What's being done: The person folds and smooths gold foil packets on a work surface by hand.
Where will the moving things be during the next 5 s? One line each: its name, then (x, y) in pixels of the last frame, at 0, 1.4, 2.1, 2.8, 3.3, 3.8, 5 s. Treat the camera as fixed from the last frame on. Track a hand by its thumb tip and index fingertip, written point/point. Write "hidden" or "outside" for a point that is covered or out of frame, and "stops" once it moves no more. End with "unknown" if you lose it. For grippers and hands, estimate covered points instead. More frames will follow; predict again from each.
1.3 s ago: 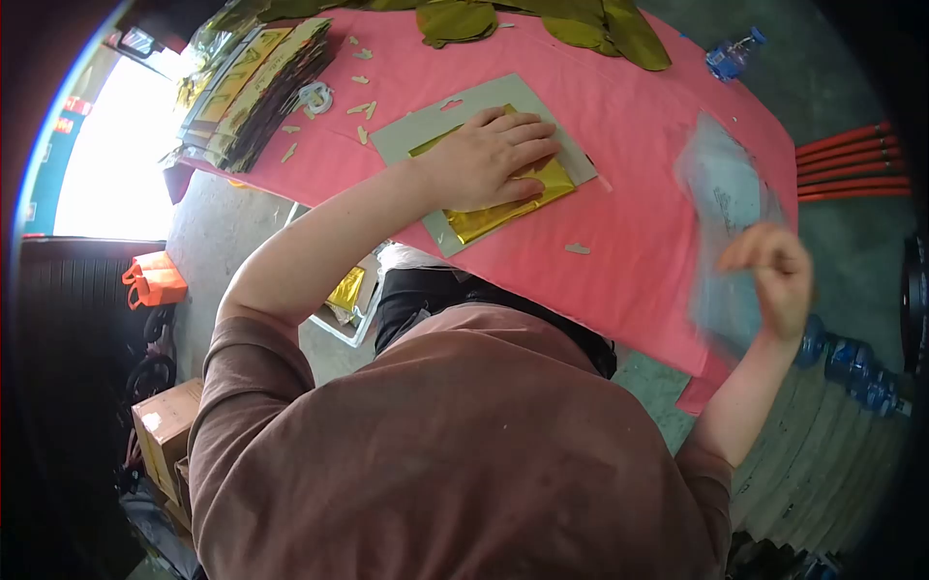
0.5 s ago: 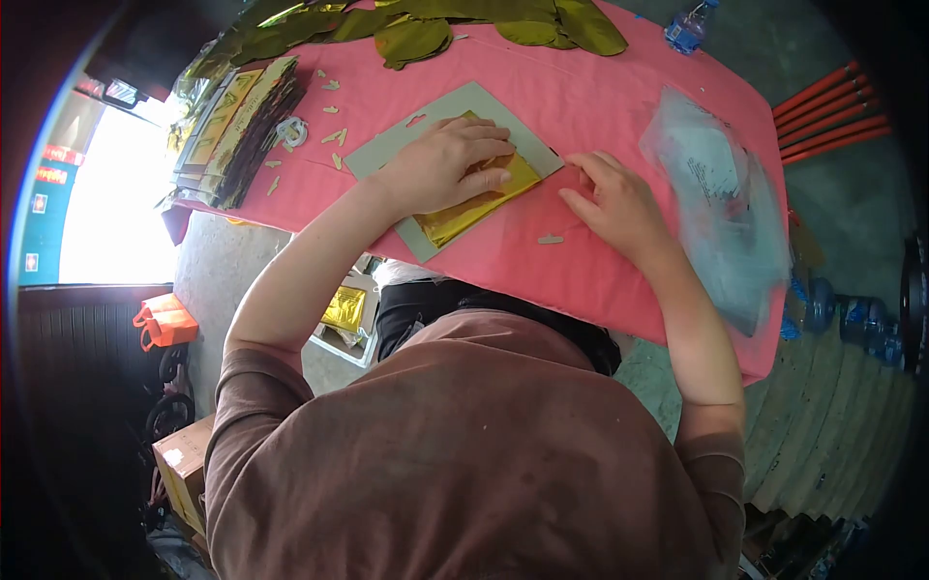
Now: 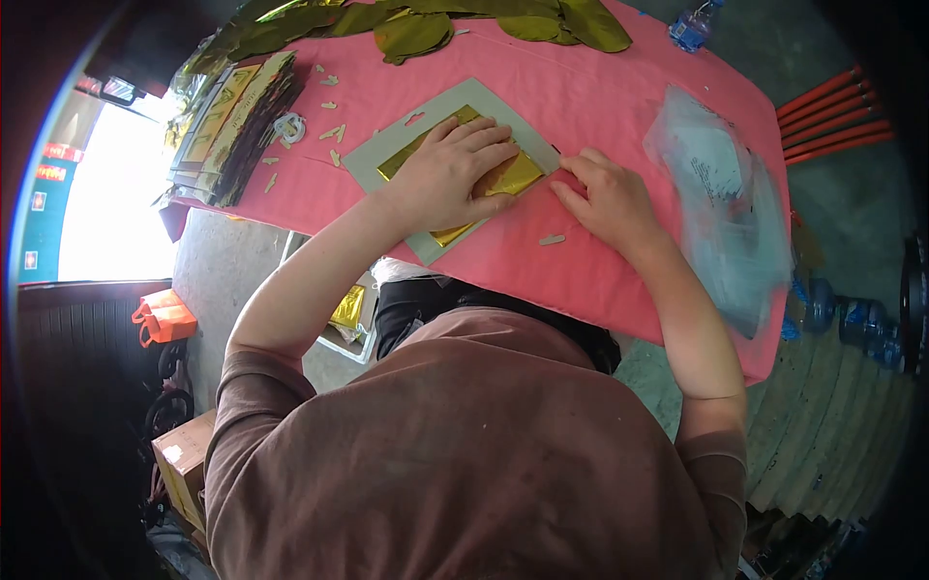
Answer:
gold foil packet with grey backing card: (454, 170) (435, 169) (437, 169) (428, 182) (462, 101) (472, 99) (481, 108)
left hand: (504, 196)/(515, 145) (424, 234)/(422, 231) (387, 232)/(371, 224) (373, 247)/(354, 223) (378, 167)/(349, 120) (398, 121)/(404, 110) (393, 112)/(411, 107)
right hand: (560, 186)/(566, 165) (549, 188)/(545, 182) (537, 179)/(552, 179) (549, 175)/(565, 181) (581, 111)/(577, 100) (569, 124)/(564, 121) (565, 138)/(556, 127)

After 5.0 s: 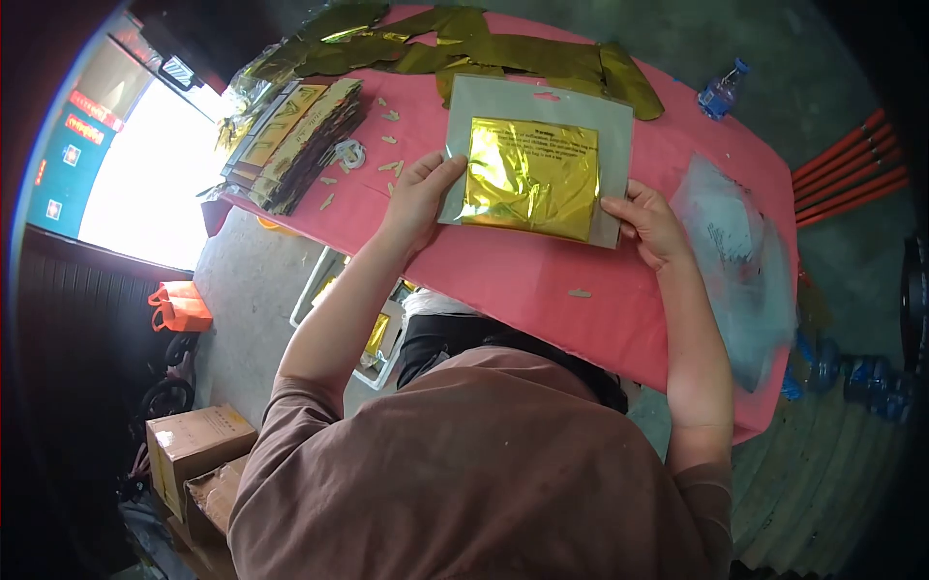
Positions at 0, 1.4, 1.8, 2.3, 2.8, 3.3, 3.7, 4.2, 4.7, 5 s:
gold foil packet with grey backing card: (534, 167) (534, 207) stops
left hand: (458, 158)/(473, 156) (562, 230)/(581, 214) (564, 238)/(589, 218) (564, 237)/(588, 218) (566, 239)/(587, 220) (565, 237)/(588, 219) (564, 237)/(589, 220) (561, 236)/(586, 221) (564, 237)/(588, 220) (567, 237)/(589, 211)
right hand: (603, 201)/(596, 190) (603, 246)/(604, 229) (609, 260)/(612, 252) (611, 256)/(615, 253) (612, 276)/(617, 269) (584, 261)/(591, 255) (578, 288)/(583, 283) (539, 262)/(546, 258) (550, 294)/(543, 283) (552, 295)/(544, 278)

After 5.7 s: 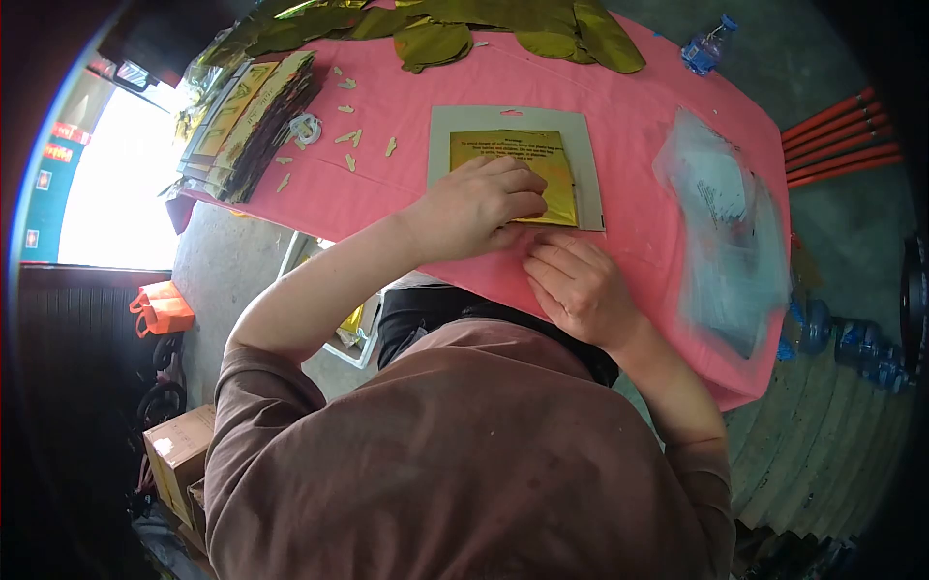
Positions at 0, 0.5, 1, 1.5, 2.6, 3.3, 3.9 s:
gold foil packet with grey backing card: (514, 170) (512, 169) (507, 170) (488, 190) (476, 194) (494, 140) (489, 128)
left hand: (519, 228)/(539, 208) (516, 231)/(536, 211) (475, 269)/(486, 226) (446, 268)/(452, 252) (409, 246)/(384, 226) (393, 195)/(387, 156) (402, 165)/(402, 148)
right hand: (539, 280)/(533, 262) (544, 272)/(538, 250) (573, 259)/(575, 246) (561, 301)/(560, 268) (576, 217)/(587, 219) (580, 170)/(573, 163) (564, 170)/(559, 160)

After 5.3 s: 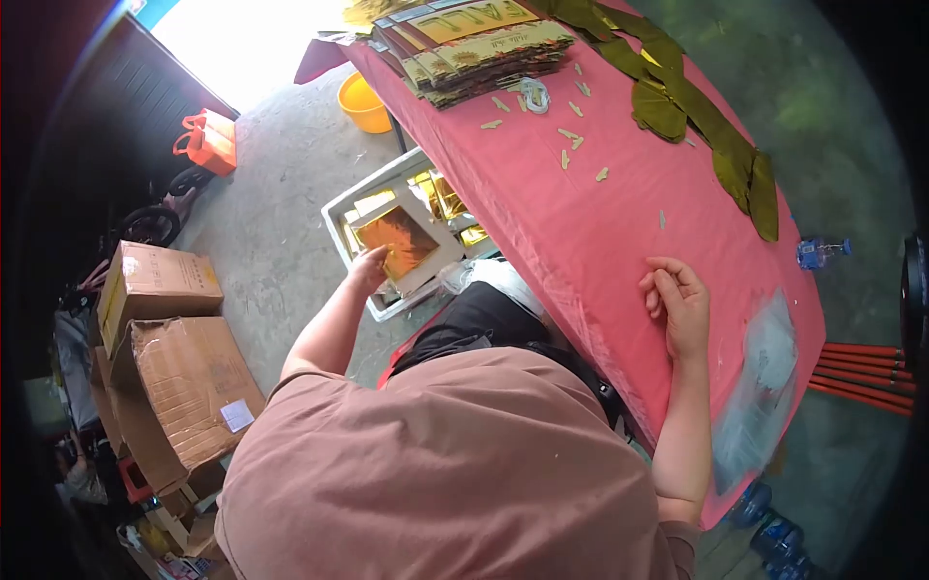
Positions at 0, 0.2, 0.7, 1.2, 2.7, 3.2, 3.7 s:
left hand: (385, 245)/(388, 238) (410, 190)/(412, 200) (478, 264)/(477, 261) (626, 112)/(628, 101) unknown
right hand: (659, 270)/(649, 260) (660, 271)/(650, 261) (645, 259)/(644, 243) (625, 237)/(633, 212) unknown

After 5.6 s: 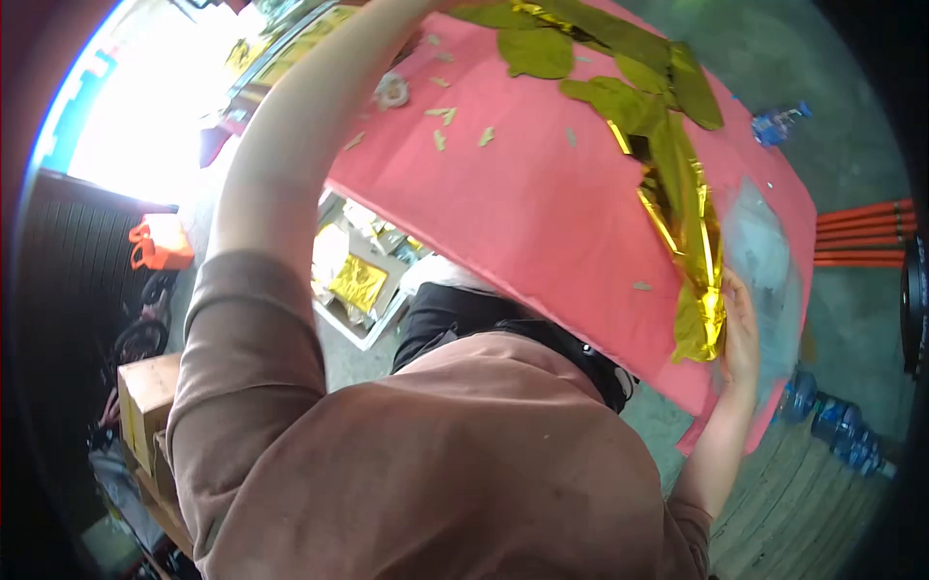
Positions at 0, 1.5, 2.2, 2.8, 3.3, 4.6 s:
gold foil letter A balloon: (675, 196) (599, 193) (578, 172) (587, 175) (594, 177) (583, 180)
gold foil letter L balloon: (656, 61) (656, 61) (643, 57) (623, 38) (720, 43) (583, 223)
left hand: (530, 23)/(549, 1) (561, 156)/(563, 133) (577, 138)/(586, 112) (582, 138)/(584, 114) (579, 135)/(590, 110) (581, 183)/(604, 160)
right hand: (728, 295)/(729, 270) (657, 236)/(662, 202) (596, 44)/(603, 37) (630, 41)/(640, 51) (728, 67)/(720, 61) (643, 107)/(657, 90)

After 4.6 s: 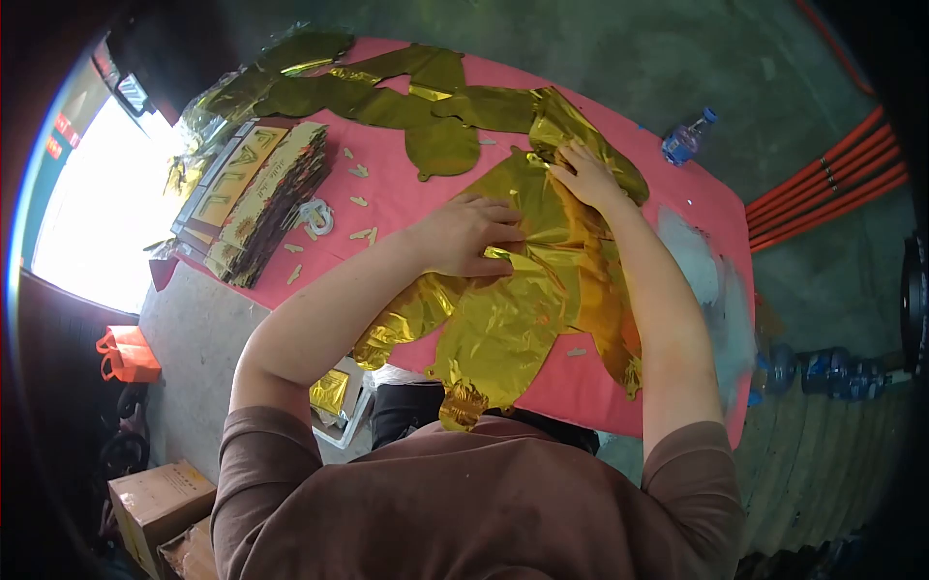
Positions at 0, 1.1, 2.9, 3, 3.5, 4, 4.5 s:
gold foil letter A balloon: (501, 268) (493, 267) (465, 240) stops
clear plastic bag of gold foil pieces: hidden (188, 130) (257, 36) (333, 27) (578, 227) (564, 237) (585, 220)
left hand: (501, 269)/(519, 239) (497, 236)/(501, 207) (242, 22)/(245, 2) (313, 7)/(317, 2) (603, 227)/(589, 209) (579, 224)/(577, 234) (590, 210)/(584, 223)
right hand: (551, 169)/(563, 146) (539, 196)/(541, 173) (529, 252)/(528, 225) (531, 250)/(532, 222) (631, 215)/(620, 196) (603, 230)/(602, 222) (640, 216)/(632, 220)

